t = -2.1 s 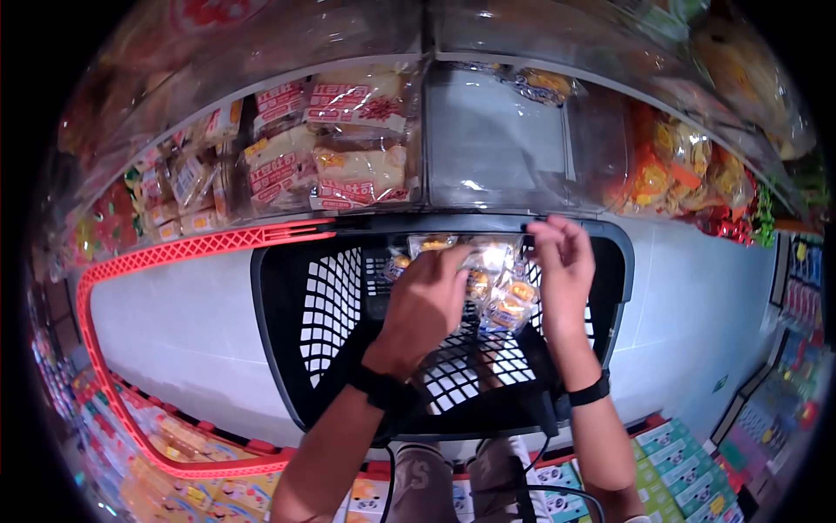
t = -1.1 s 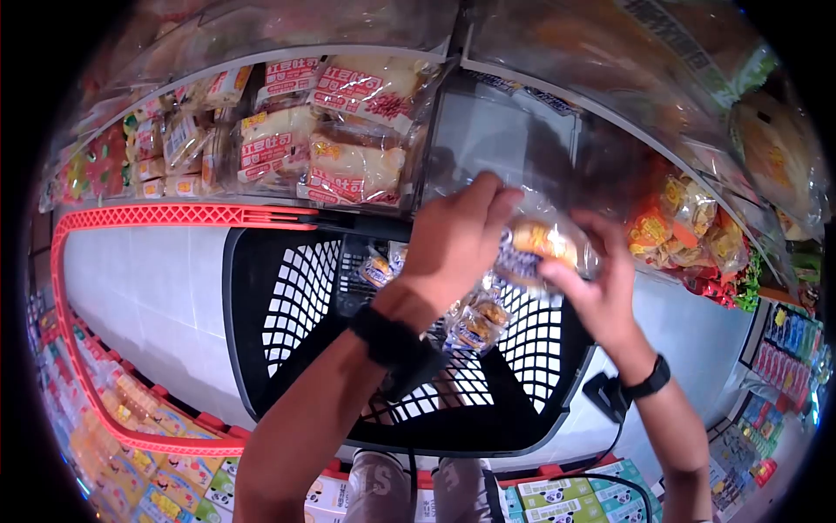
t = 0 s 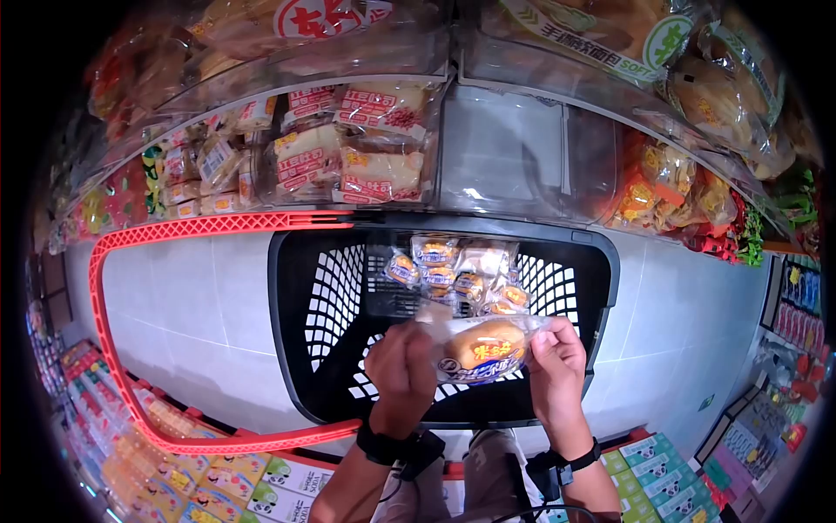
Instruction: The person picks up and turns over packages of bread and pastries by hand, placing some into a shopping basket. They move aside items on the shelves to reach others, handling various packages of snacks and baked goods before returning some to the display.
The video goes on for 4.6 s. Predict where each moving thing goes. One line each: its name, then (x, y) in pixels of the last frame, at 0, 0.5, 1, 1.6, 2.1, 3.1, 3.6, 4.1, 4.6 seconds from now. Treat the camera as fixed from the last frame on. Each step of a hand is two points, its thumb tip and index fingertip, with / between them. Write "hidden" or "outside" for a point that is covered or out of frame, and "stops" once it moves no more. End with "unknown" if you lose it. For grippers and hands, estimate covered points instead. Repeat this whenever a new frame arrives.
Denmark bread bun in clear and blue wrapper: (486, 349) (451, 366) (454, 357) (504, 308) (504, 308) (504, 308) hidden hidden hidden
Denmark bread bun in clear and blue wrapper: (532, 100) (532, 100) (532, 100) (532, 100) (532, 100) (559, 233) (548, 342) (621, 407) (572, 387)
left hand: (419, 333)/(424, 333) (400, 344)/(408, 354) (432, 369)/(427, 343) (483, 340)/(426, 285) (515, 208)/(498, 163) (514, 230)/(506, 199) (551, 471)/(520, 460) unknown
right hand: (537, 334)/(539, 332) (490, 344)/(493, 347) (495, 374)/(505, 357) (555, 330)/(562, 324) (538, 150)/(549, 132) (571, 255)/(574, 217) (731, 409)/(678, 415) unknown

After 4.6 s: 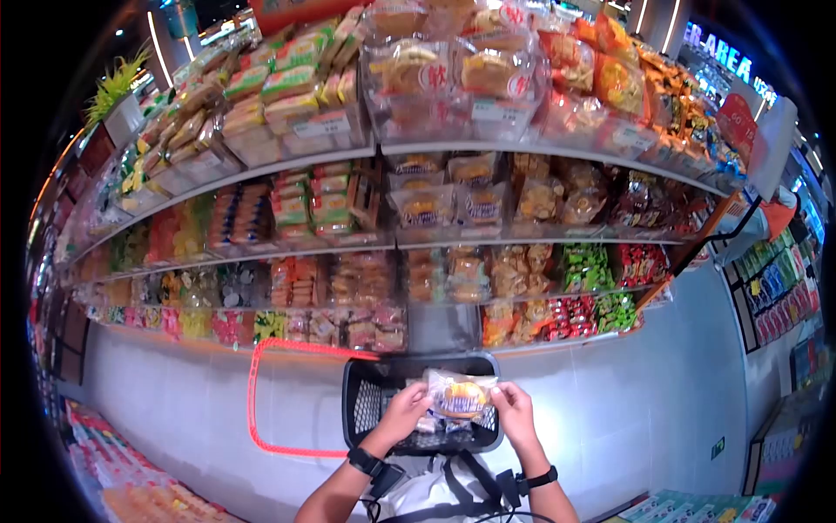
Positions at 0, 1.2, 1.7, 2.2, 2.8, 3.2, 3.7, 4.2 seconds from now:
Denmark bread bun in clear and blue wrapper: (460, 395) (454, 411) stops
black shopping basket with red handle: (422, 405) (422, 405) (422, 405) (422, 405) (384, 399) (411, 406) (436, 426) (388, 421)
left hand: (431, 400)/(434, 391) (409, 422)/(400, 418) (337, 420)/(338, 419) (246, 376)/(240, 364) (252, 396)/(260, 391) (300, 374)/(309, 372) (356, 383)/(344, 376) (314, 380)/(309, 373)
right hand: (494, 389)/(489, 392) (491, 402)/(486, 402) (415, 402)/(410, 405) (317, 375)/(319, 375) (250, 368)/(261, 371) (402, 376)/(412, 374) (507, 386)/(515, 385) (453, 399)/(460, 396)

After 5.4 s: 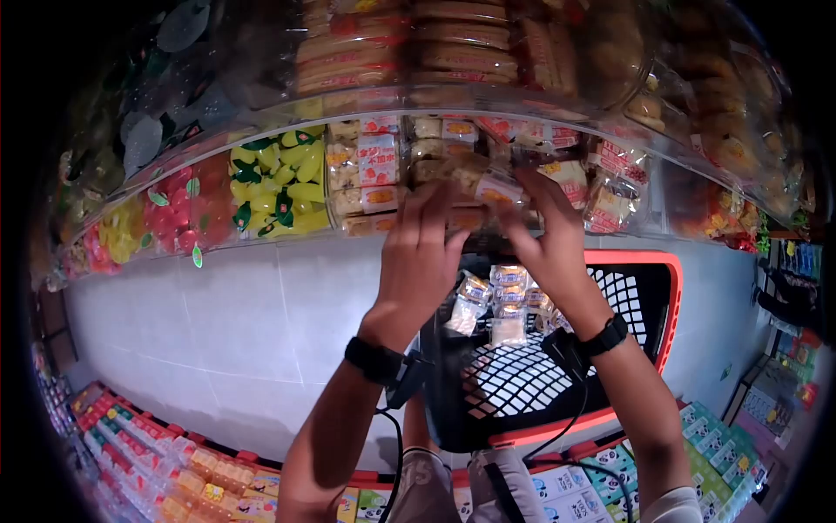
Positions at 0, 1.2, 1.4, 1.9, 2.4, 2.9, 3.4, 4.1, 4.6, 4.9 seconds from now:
small cake pack with white and red label: (481, 187) (467, 179) (470, 184) (462, 188) (484, 172) (438, 184) (427, 198) (450, 222) stops
small cake pack with white and red label: hidden (519, 142) (519, 142) (519, 142) (519, 142) (519, 142) (525, 129) (544, 163) (518, 223) (474, 255)
left hand: (464, 235)/(453, 187) (421, 167)/(422, 163) (428, 169)/(431, 163) (421, 167)/(430, 161) (381, 228)/(362, 185) (414, 198)/(395, 142) (409, 177)/(392, 137) (411, 178)/(390, 136) (454, 244)/(446, 212) (418, 253)/(436, 237)
right hand: (510, 203)/(522, 171) (522, 180)/(511, 169) (520, 181)/(520, 171) (523, 176)/(524, 167) (540, 194)/(535, 184) (483, 162)/(502, 143) (506, 127)/(558, 114) (570, 185)/(561, 174) (542, 254)/(552, 219) (496, 288)/(506, 247)

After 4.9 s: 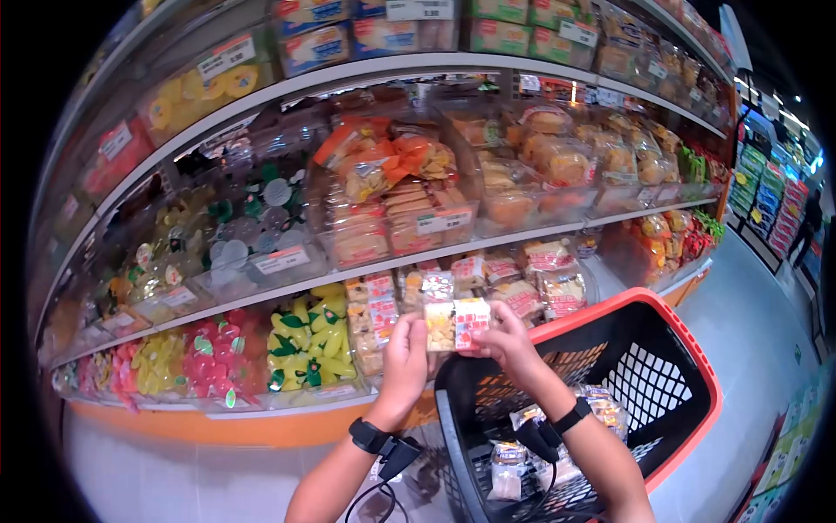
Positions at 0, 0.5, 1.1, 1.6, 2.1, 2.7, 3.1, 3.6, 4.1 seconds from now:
small cake pack with white and red label: (456, 326) (444, 337) (450, 335) (451, 336) (434, 294) (431, 295) stops
left hand: (415, 324)/(427, 324) (404, 337)/(418, 339) (408, 330)/(416, 350) (412, 326)/(408, 338) (403, 282)/(390, 290) (400, 293)/(392, 280) (429, 322)/(390, 275) (426, 324)/(396, 283) (426, 320)/(392, 284)
right hand: (475, 329)/(474, 310) (483, 311)/(462, 322) (486, 312)/(473, 315) (485, 317)/(486, 316) (467, 282)/(475, 285) (438, 299)/(465, 273) (440, 314)/(454, 270) (455, 287)/(453, 272) (426, 267)/(437, 263)

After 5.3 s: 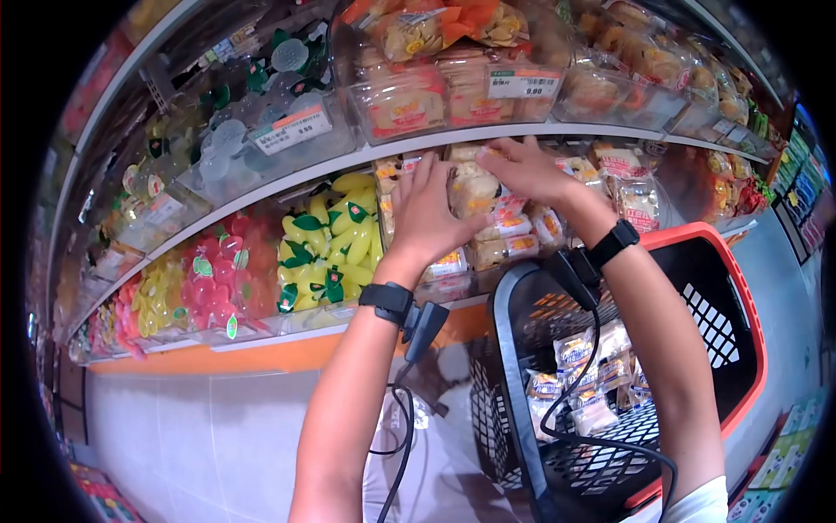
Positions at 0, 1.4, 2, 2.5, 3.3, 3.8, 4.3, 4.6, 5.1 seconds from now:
small cake pack with white and red label: hidden (560, 182) (562, 178) (516, 171) (511, 175) (516, 171) (593, 221) (634, 275) (649, 259)
left hand: (482, 220)/(448, 165) (493, 199)/(446, 149) (491, 185)/(438, 148) (484, 185)/(447, 162) (483, 189)/(444, 148) (484, 194)/(439, 150) (555, 222)/(536, 169) (631, 249)/(620, 237) (624, 240)/(623, 228)
right hand: (481, 156)/(492, 145) (566, 202)/(578, 166) (573, 154)/(552, 159) (518, 142)/(497, 151) (522, 145)/(499, 147) (529, 143)/(507, 143) (601, 218)/(593, 210) (630, 300)/(648, 259) (686, 252)/(662, 240)

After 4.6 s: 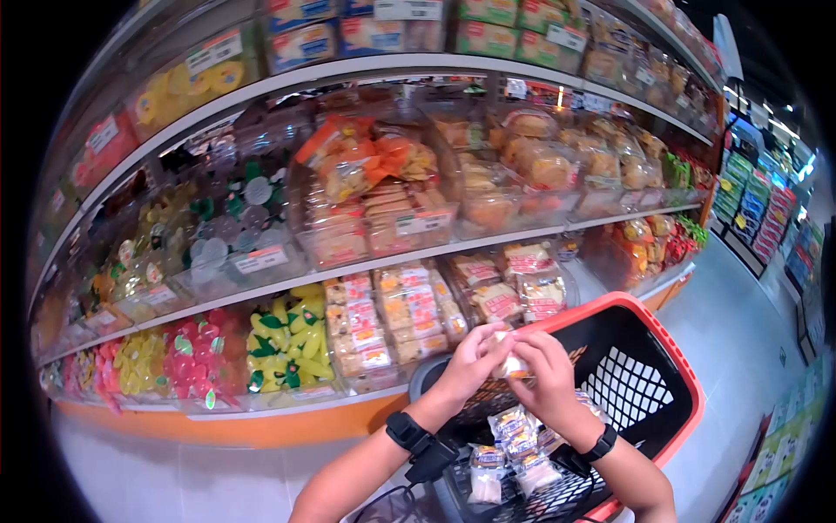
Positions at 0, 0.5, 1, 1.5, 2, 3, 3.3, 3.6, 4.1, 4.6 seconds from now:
small cake pack with white and red label: (512, 358) (530, 343) (534, 352) (546, 359) (547, 374) (544, 340) (545, 340) (524, 373) (506, 353) (487, 349)
left hand: (506, 340)/(506, 329) (499, 334)/(510, 322) (503, 348)/(511, 334) (523, 364)/(532, 355) (523, 386)/(532, 383) (519, 362)/(522, 379) (522, 368)/(517, 382) (512, 351)/(513, 351) (476, 333)/(474, 335) (447, 345)/(443, 343)
right hand: (512, 377)/(516, 346) (565, 331)/(547, 325) (566, 332)/(561, 335) (571, 332)/(564, 334) (565, 343)/(558, 345) (544, 348)/(532, 346) (546, 345)/(535, 348) (530, 386)/(528, 367) (540, 355)/(530, 358) (525, 349)/(515, 349)

